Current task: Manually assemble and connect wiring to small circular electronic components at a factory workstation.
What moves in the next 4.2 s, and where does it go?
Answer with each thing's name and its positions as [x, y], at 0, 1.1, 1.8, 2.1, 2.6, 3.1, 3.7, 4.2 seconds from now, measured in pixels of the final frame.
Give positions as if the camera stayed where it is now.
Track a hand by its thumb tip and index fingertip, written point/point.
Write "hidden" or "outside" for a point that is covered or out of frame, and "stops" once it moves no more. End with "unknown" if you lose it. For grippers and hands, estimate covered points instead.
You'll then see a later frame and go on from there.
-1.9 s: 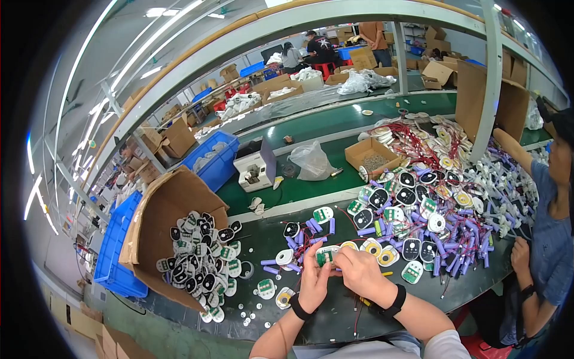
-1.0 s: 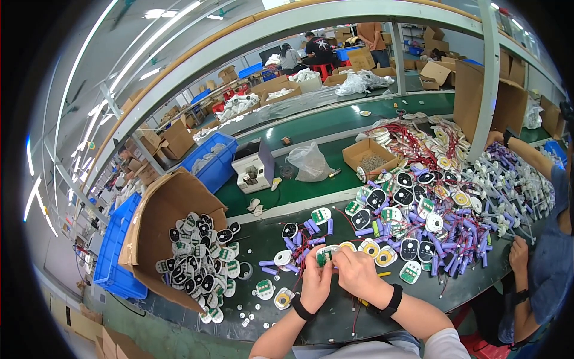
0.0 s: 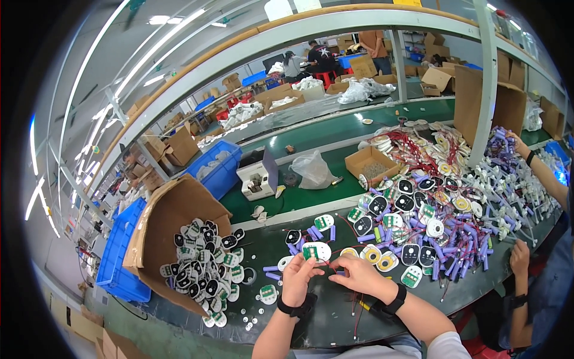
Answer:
white oval housing with green circuit board: [316, 252] [302, 258] [303, 257] [310, 260] [323, 265] [304, 255] [313, 260] [321, 266]
small LED lamp with red wire: [358, 317] [358, 311] [337, 297] [343, 254] [334, 259] [355, 248] [350, 253] [358, 250]
left hand: [313, 259]/[317, 252] [296, 256]/[306, 255] [297, 256]/[300, 246] [304, 259]/[311, 256] [329, 269]/[330, 265] [315, 263]/[311, 252] [314, 271]/[317, 261] [328, 276]/[326, 275]
right hand: [332, 280]/[335, 268] [369, 282]/[368, 279] [358, 289]/[357, 285] [346, 263]/[346, 265] [338, 268]/[337, 266] [367, 246]/[361, 244] [331, 278]/[330, 280] [331, 278]/[331, 271]

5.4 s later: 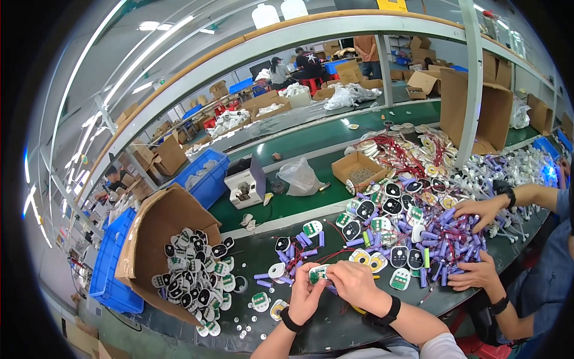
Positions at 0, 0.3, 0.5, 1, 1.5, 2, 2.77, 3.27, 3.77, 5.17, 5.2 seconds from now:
white oval housing with green circuit board: [319, 273] [320, 273] [320, 273] [320, 272] [320, 271] [313, 269] [302, 264] [310, 267] [338, 258] hidden hidden
small LED lamp with red wire: hidden hidden hidden hidden hidden [356, 297] [362, 272] [360, 269] [381, 276] [495, 164] [495, 164]
left hand: [325, 279]/[318, 265] [323, 277]/[321, 267] [322, 278]/[321, 269] [323, 277]/[321, 271] [322, 275]/[319, 270] [311, 270]/[313, 265] [298, 264]/[301, 259] [304, 268]/[309, 260] [299, 265]/[305, 257] [313, 270]/[314, 262] [314, 269]/[316, 262]
right hand: [331, 274]/[334, 272] [334, 277]/[332, 273] [336, 277]/[331, 273] [334, 277]/[331, 273] [328, 280]/[330, 276] [336, 266]/[337, 263] [355, 243]/[352, 251] [356, 241]/[353, 246] [351, 250]/[350, 262] [461, 201]/[463, 199] [449, 212]/[451, 207]

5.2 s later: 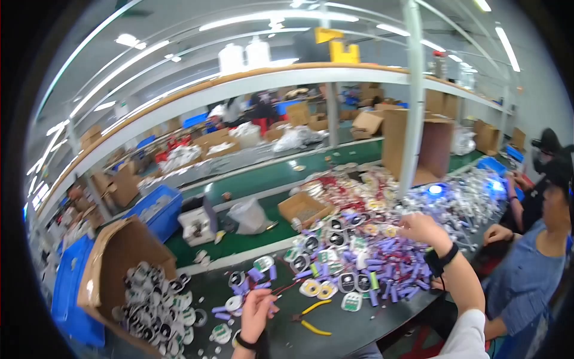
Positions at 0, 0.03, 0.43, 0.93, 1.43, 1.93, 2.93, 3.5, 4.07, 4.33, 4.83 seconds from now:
handful of black-and-white oval housings: hidden hidden hidden hidden hidden hidden [149, 292] [153, 292] [418, 233] [463, 256] [440, 233]
left hand: [268, 300]/[268, 294] [270, 299]/[270, 293] [270, 329]/[262, 313] [188, 323]/[158, 318] [169, 319]/[150, 315] [154, 320]/[141, 320] [149, 302]/[137, 297] [164, 292]/[149, 284] [427, 261]/[431, 233] [467, 267]/[470, 246] [443, 248]/[443, 231]
right hand: [402, 228]/[404, 226] [390, 239]/[393, 235] [273, 297]/[276, 288] [168, 288]/[175, 272] [144, 311]/[151, 295] [143, 315]/[148, 308] [137, 292]/[137, 295] [149, 275]/[146, 274] [430, 230]/[421, 223] [469, 246]/[463, 248] [446, 232]/[443, 229]

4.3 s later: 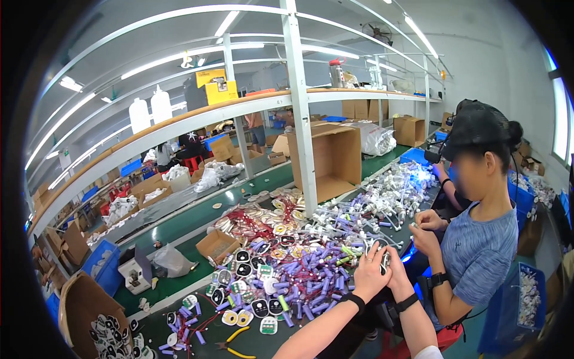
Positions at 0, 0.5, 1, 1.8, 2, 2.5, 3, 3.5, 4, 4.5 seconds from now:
handful of black-and-white oval housings: [381, 258] [358, 239] [360, 244] [357, 256] stops
white oval housing with green circuit board: outside outside outside outside outside outside outside [165, 341] [180, 333] [186, 338]
left hand: [389, 267]/[385, 247] [366, 253]/[361, 236] [370, 273]/[369, 250] outside/[244, 349] outside outside outside/[167, 358] [167, 339]/[172, 328] [173, 324]/[186, 330] [178, 330]/[194, 323]
right hand: [389, 245]/[383, 249] [366, 236]/[364, 233] [370, 239]/[373, 236] [373, 255]/[380, 241] [338, 290]/[336, 275] outside/[231, 349] [224, 342]/[219, 338] [242, 328]/[241, 325] [222, 322]/[219, 320] [215, 318]/[220, 318]

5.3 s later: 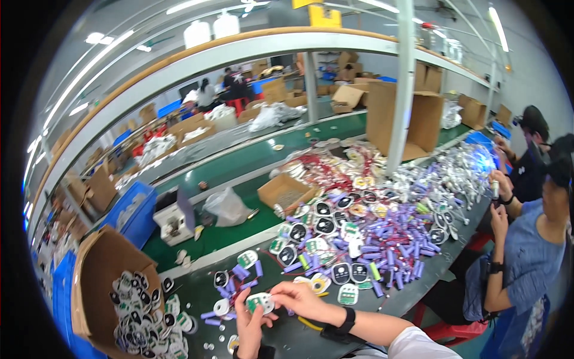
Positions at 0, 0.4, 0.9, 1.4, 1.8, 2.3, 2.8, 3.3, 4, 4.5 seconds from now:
white oval housing with green circuit board: [260, 303] [264, 308] [262, 308] [263, 302] [263, 301] [263, 301] [260, 301] [253, 295] stops
purple battery with red wire: [291, 311] hidden hidden hidden hidden hidden hidden hidden hidden [268, 314]
left hand: [261, 306]/[250, 291] [261, 305]/[263, 301] [263, 306]/[262, 304] [266, 306]/[256, 287] [267, 306]/[258, 288] [270, 308]/[262, 293] [262, 306]/[254, 292] [253, 299]/[257, 293] [245, 298]/[252, 293] [247, 299]/[252, 295]
right hand: [274, 298]/[271, 296] [272, 303]/[273, 300] [269, 306]/[267, 303] [278, 301]/[277, 299] [281, 306]/[278, 304] [277, 307]/[277, 306] [271, 310]/[272, 308] [275, 306]/[277, 293] [274, 302]/[278, 299] [274, 309]/[275, 301]

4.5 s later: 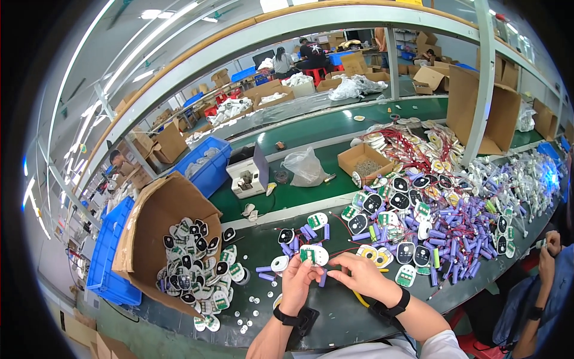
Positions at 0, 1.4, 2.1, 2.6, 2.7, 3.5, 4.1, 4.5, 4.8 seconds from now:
white oval housing with green circuit board: [314, 255] [306, 267] [311, 269] [315, 272] stops
purple battery with red wire: [323, 279] [316, 300] stops
yellow-handled pliers: [360, 295] [327, 283] [329, 284] [334, 285] stops
left hand: [308, 260]/[313, 257] [291, 255]/[318, 263] [300, 256]/[321, 268] [308, 259]/[322, 271] stops
right hand: [332, 275]/[335, 267] [334, 294]/[334, 286] [336, 297]/[338, 290] [339, 296]/[347, 291] stops

